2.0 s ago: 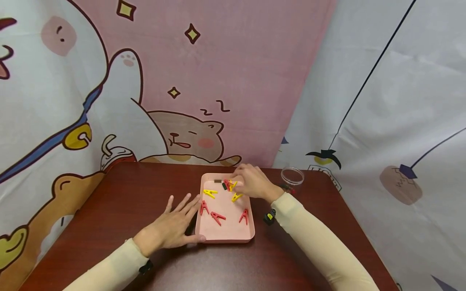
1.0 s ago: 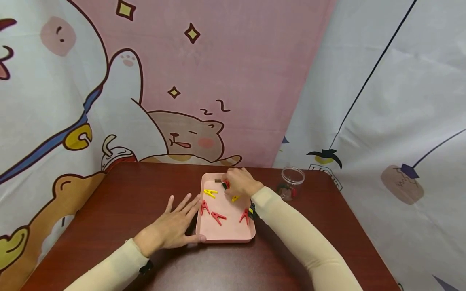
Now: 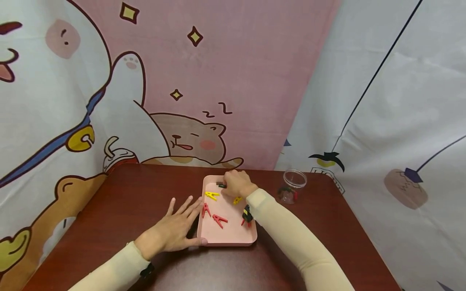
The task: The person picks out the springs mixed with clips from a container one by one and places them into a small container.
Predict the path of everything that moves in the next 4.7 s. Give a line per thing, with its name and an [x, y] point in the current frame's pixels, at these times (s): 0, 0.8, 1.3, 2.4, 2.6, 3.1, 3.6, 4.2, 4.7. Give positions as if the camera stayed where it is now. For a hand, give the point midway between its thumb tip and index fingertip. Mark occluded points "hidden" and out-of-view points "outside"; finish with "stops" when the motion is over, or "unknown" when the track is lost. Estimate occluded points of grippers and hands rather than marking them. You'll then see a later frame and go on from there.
dark green spring: [222, 186] [221, 187] [224, 187] [247, 177] [255, 173] [275, 171] [288, 170] [293, 173] [293, 173]
right hand: [230, 191] [230, 189] [233, 188] [255, 179] [264, 177] [284, 175] [298, 175] [303, 177] [302, 178]

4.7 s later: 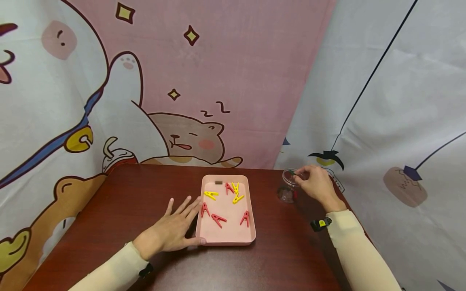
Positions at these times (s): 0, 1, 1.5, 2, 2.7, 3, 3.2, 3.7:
right hand: [301, 177] [299, 175] [300, 173] [295, 171] [283, 173] [276, 175] [268, 177] [247, 182]

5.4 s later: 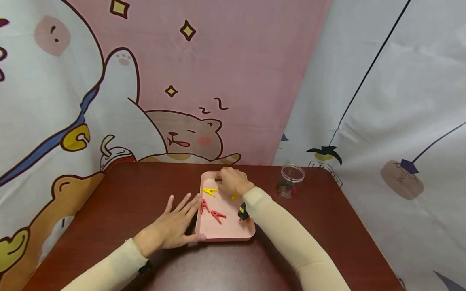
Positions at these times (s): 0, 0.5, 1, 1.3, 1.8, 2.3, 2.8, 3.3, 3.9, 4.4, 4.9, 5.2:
brown spring: [218, 180] [220, 182] [220, 182] [219, 183] [218, 185] [217, 185] [217, 185] [217, 182] [222, 181] [230, 181] [240, 181] [246, 181]
right hand: [222, 183] [223, 184] [224, 184] [223, 186] [222, 187] [222, 188] [222, 188] [219, 184] [225, 184] [234, 185] [242, 185] [249, 184]

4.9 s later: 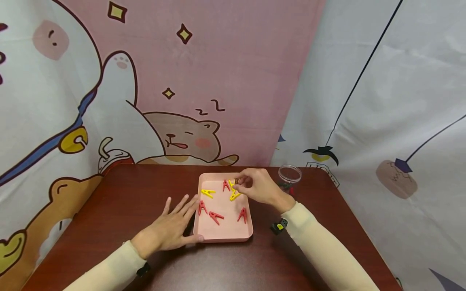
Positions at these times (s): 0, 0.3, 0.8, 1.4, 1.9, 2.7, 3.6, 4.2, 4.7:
brown spring: [237, 182] [243, 182] [261, 176] [278, 172] [285, 170] [287, 170] hidden hidden hidden
right hand: [239, 185] [247, 184] [264, 179] [282, 173] [292, 171] stops

